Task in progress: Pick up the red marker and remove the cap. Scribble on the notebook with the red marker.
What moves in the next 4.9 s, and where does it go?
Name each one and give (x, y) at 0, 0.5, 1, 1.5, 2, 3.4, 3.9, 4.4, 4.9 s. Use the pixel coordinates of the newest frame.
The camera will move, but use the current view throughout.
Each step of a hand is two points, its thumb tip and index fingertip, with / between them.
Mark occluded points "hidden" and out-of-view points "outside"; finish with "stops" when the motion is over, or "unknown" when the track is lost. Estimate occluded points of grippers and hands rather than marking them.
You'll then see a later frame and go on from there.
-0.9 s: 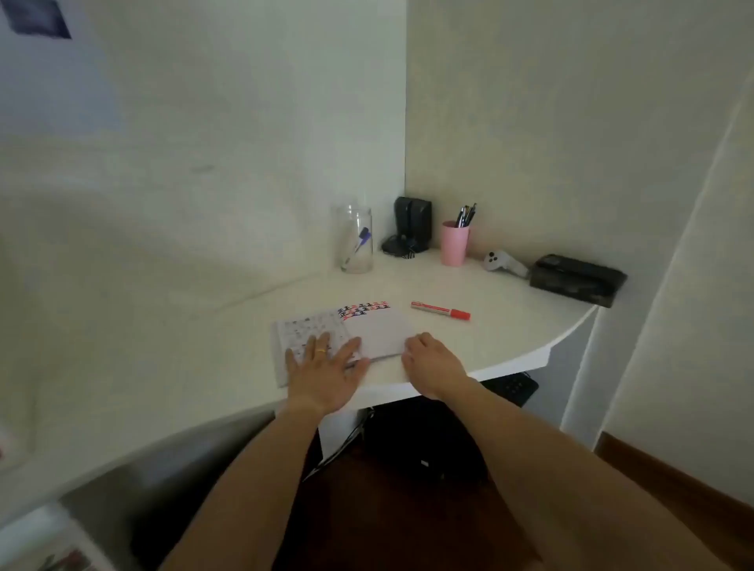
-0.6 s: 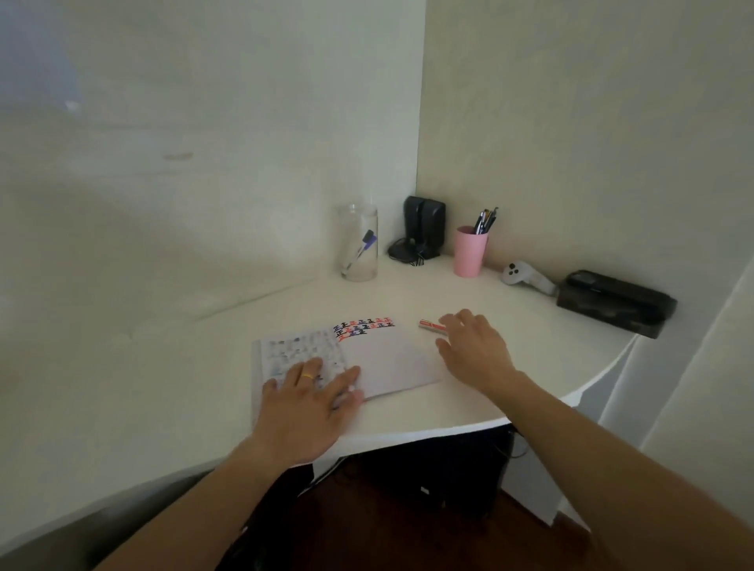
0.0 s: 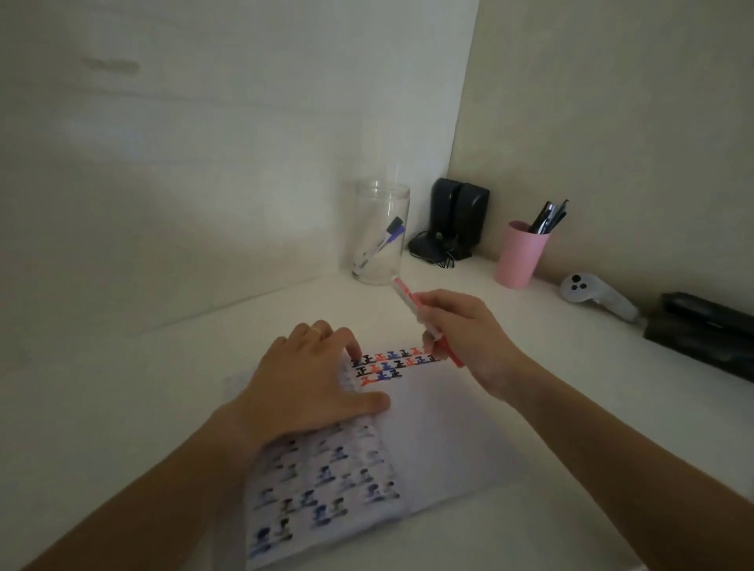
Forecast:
red marker: (425, 318) (427, 322) (423, 319) (474, 294) (436, 328) (443, 342) (444, 339) (441, 342) (448, 339)
red marker cap: (454, 356) (427, 361) (384, 338) (347, 332) (357, 367) stops
left hand: (392, 399)/(361, 360) (401, 387)/(365, 349) (388, 344)/(373, 345) (352, 334)/(348, 336) (367, 369)/(370, 363) stops
right hand: (423, 310)/(408, 307) (409, 306)/(395, 331) (402, 318)/(392, 337) (454, 287)/(443, 290) (414, 340)/(410, 341) (417, 359)/(417, 359) (418, 354)/(418, 355) (415, 359)/(415, 359) (421, 353)/(423, 356)

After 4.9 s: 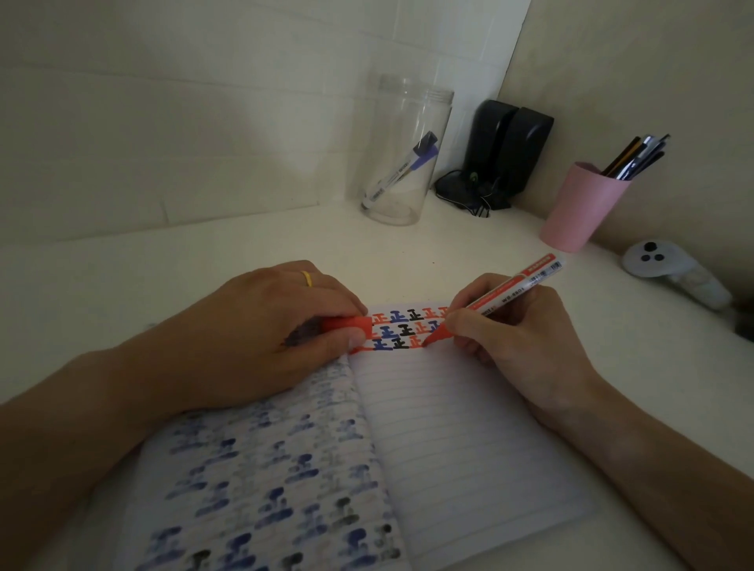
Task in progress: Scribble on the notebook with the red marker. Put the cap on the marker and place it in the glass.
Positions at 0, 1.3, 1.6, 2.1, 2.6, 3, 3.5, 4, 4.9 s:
red marker: (495, 299) (432, 243) (409, 255) (413, 260) (419, 267) (427, 279) (403, 227) (458, 59) (412, 151)
red marker cap: (349, 326) (319, 258) (333, 264) (336, 264) (334, 262) (406, 205) (459, 108) (510, 15) (428, 105)
left hand: (366, 329)/(374, 323) (331, 273)/(319, 249) (337, 271)/(332, 252) (337, 258)/(342, 261) (340, 260)/(346, 250) (326, 244)/(326, 225) (303, 254)/(305, 250) (296, 255)/(296, 256) (297, 260)/(294, 251)
right hand: (447, 315)/(449, 319) (434, 249)/(413, 238) (416, 264)/(396, 248) (411, 272)/(391, 253) (407, 282)/(387, 269) (416, 256)/(378, 246) (431, 262)/(422, 236) (473, 49)/(487, 25) (436, 82)/(443, 102)

